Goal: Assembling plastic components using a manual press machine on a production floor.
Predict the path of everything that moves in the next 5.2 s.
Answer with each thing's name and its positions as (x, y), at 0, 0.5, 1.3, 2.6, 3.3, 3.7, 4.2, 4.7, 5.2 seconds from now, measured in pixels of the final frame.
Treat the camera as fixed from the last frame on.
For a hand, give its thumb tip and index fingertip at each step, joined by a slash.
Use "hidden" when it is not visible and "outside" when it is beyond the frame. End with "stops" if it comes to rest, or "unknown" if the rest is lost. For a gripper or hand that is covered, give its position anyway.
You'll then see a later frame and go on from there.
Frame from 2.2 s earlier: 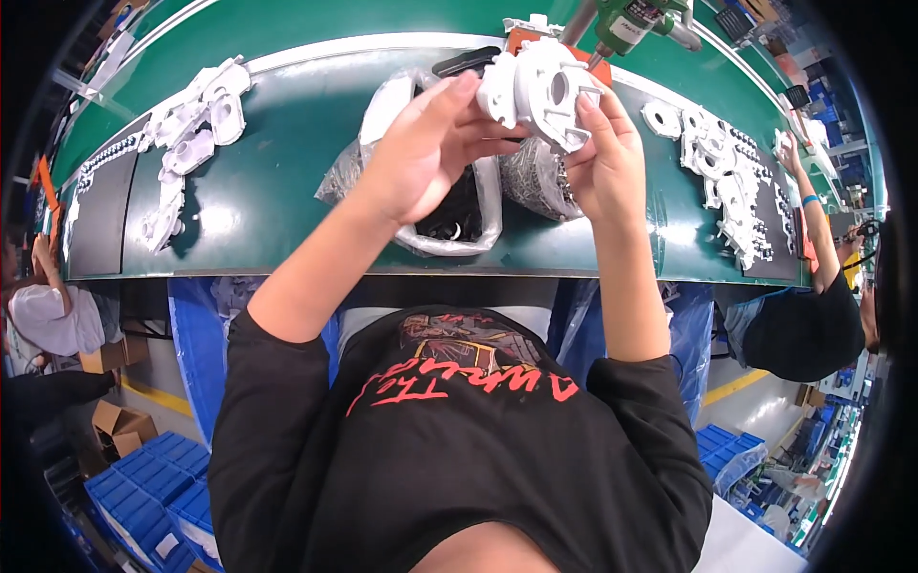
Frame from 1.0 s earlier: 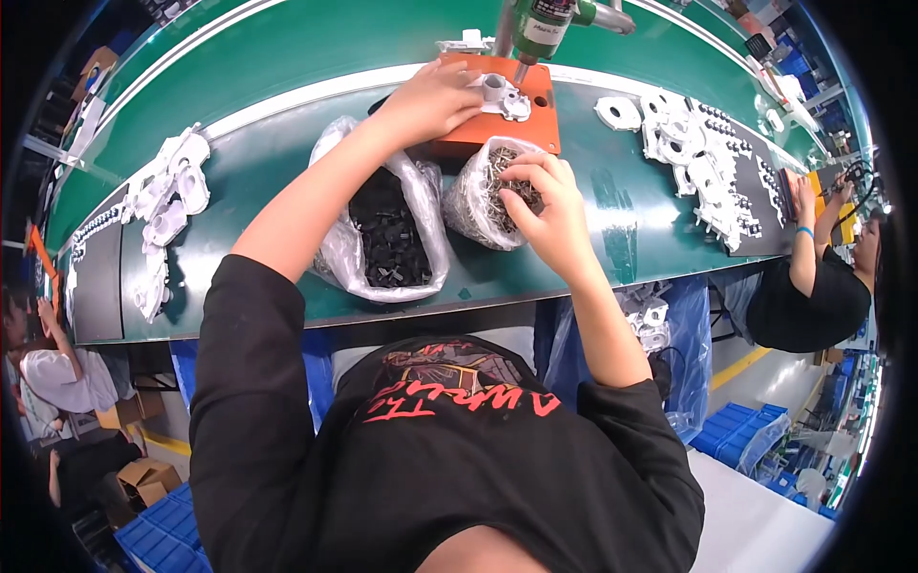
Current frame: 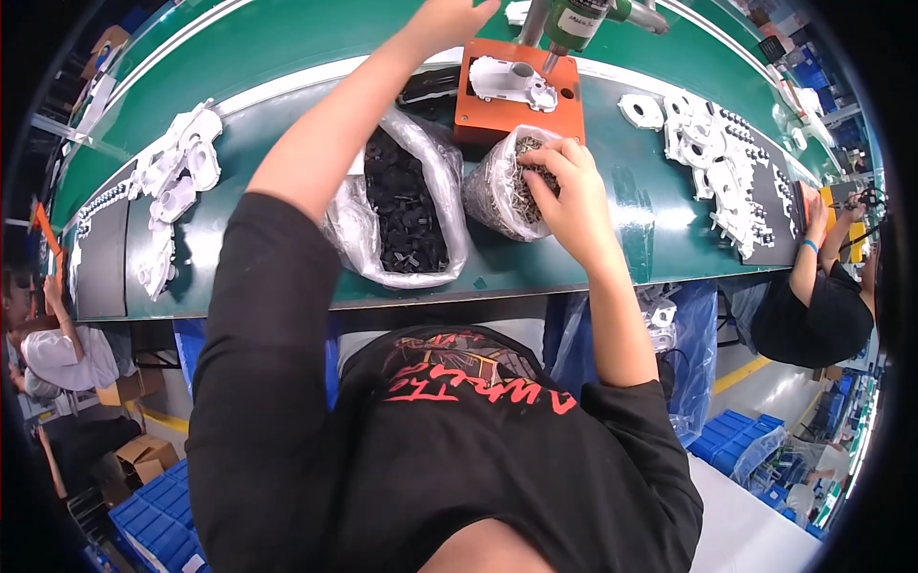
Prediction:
white plastic housing: (506, 82) (506, 82) (506, 82) (516, 78) (516, 78) (520, 79) (513, 82) (520, 90) (431, 9)
metal press lever: (650, 9) (650, 9) (650, 9) (650, 9) (650, 9) (650, 9) outside (660, 16) outside
small black plastic clip: hidden hidden (516, 53) (538, 87) (541, 82) (534, 80) (534, 80) (534, 80) hidden
small metal pin: hidden (533, 150) (570, 109) (549, 82) hidden hidden hidden hidden hidden
left hand: (490, 4)/outside (407, 224)/(413, 198) (507, 43)/(503, 47) (517, 115)/(514, 97) (520, 114)/(518, 99) (519, 113)/(519, 100) (511, 110)/(519, 95) (523, 94)/(514, 72) (462, 24)/(433, 6)
right hand: (535, 174)/(531, 159) (537, 160)/(542, 153) (577, 117)/(569, 109) (547, 78)/(551, 73) (561, 112)/(545, 84) (698, 16)/(689, 10) unknown

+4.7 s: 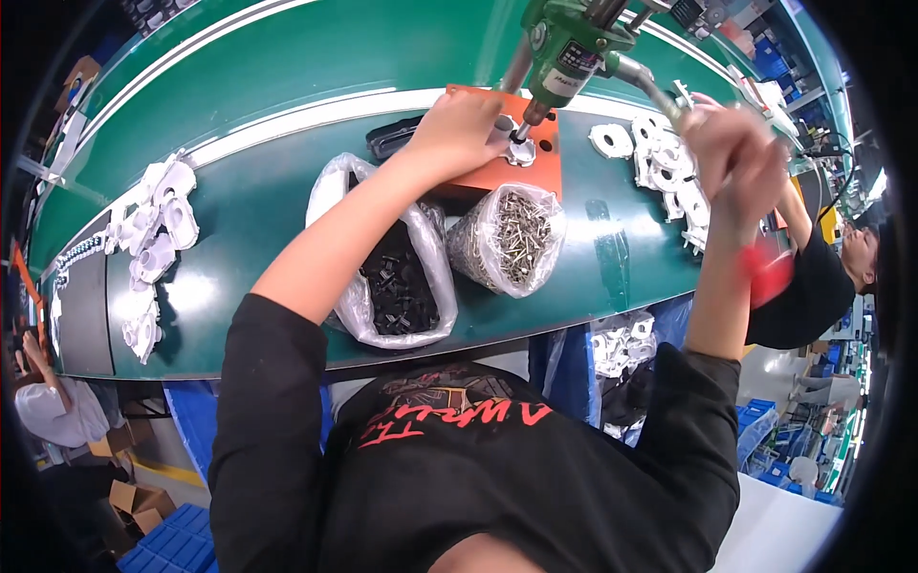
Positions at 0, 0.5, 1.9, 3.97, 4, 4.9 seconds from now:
white plastic housing: (502, 136) (407, 48) (678, 81) stops
white plastic housing: (179, 222) (179, 222) (461, 250) (527, 135) (529, 135) (497, 134)
white plastic cover plate: (611, 140) (611, 140) (496, 238) hidden hidden hidden
metal press lever: (668, 103) (647, 43) stops
left hand: (505, 141)/(496, 118) (443, 66)/(413, 47) (471, 310)/(450, 266) (495, 141)/(497, 138) (497, 142)/(498, 139) (235, 213)/(230, 205)
right hand: (756, 145)/(715, 131) (617, 73)/(618, 69) (534, 214)/(463, 203) (540, 236)/(547, 216) (538, 236)/(545, 216) (553, 207)/(552, 196)

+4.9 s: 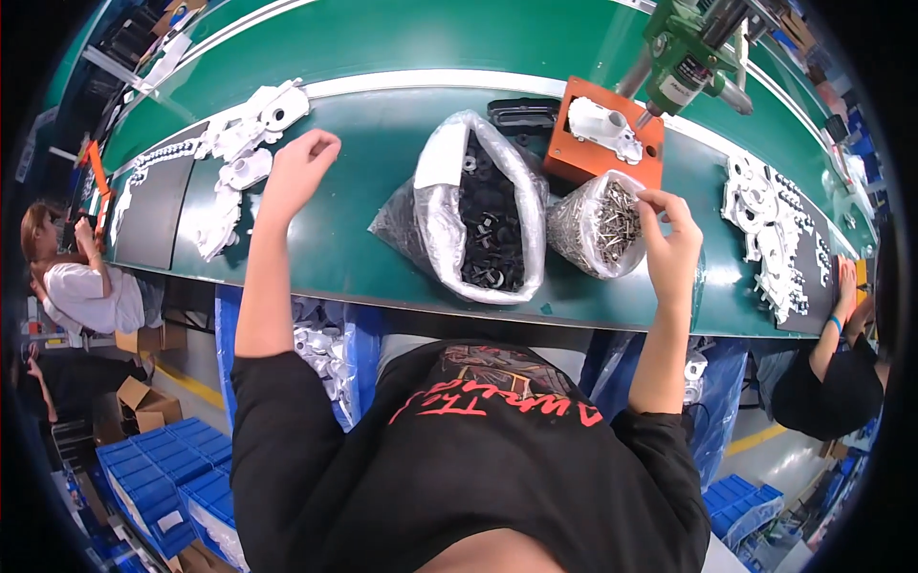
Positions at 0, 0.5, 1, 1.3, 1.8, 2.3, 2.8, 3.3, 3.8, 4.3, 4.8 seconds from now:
metal press lever: (742, 57) (742, 57) (742, 57) (742, 57) (742, 57) (742, 57) (742, 57) (742, 57) (754, 69) (731, 137) (756, 89)
small black plastic clip: hidden hidden (484, 155) (525, 117) (617, 99) (618, 134) (619, 135) stops
small metal pin: (637, 198) (639, 221) (658, 226) (654, 230) (671, 226) (663, 141) (627, 131) hidden hidden hidden hidden
left hand: (341, 145)/(337, 137) (493, 205)/(494, 193) (482, 161)/(474, 155) (524, 112)/(522, 103) (616, 90)/(609, 89) (625, 122)/(625, 118) (594, 145)/(594, 129) (594, 149)/(601, 139) (597, 149)/(616, 136) (591, 152)/(599, 140) (603, 131)/(605, 102)
right hand: (644, 204)/(644, 193) (647, 228)/(649, 218) (662, 235)/(664, 227) (658, 239)/(660, 229) (674, 233)/(677, 223) (665, 146)/(665, 138) (627, 129)/(628, 123) (639, 157)/(629, 136) unknown

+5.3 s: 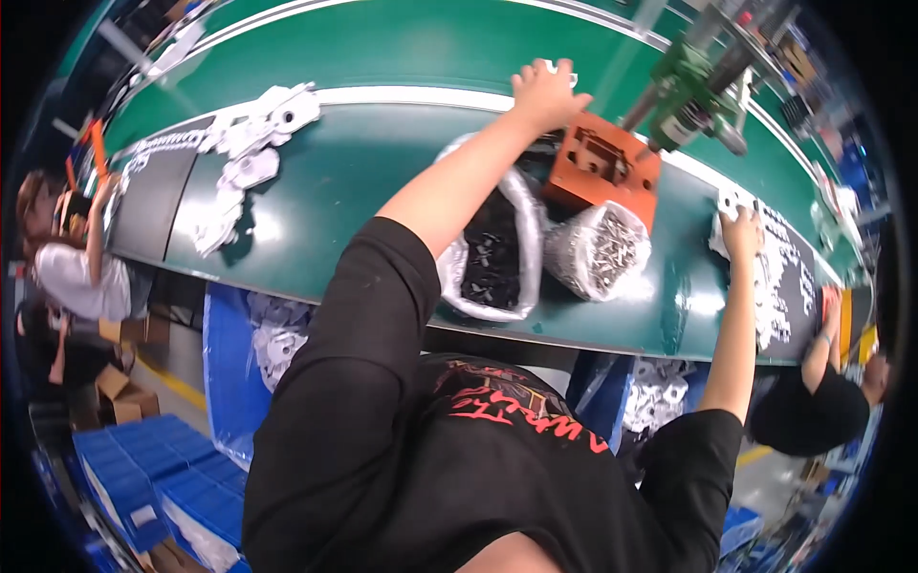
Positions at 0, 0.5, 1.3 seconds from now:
white plastic housing: (218, 225) (216, 214) (350, 232)
white plastic cover plate: (733, 206) (734, 206) (637, 271)
left hand: (591, 100)/(567, 64) (237, 198)/(208, 191) (328, 210)/(344, 186)
right hand: (727, 215)/(742, 209) (736, 219)/(749, 213) (642, 301)/(675, 241)

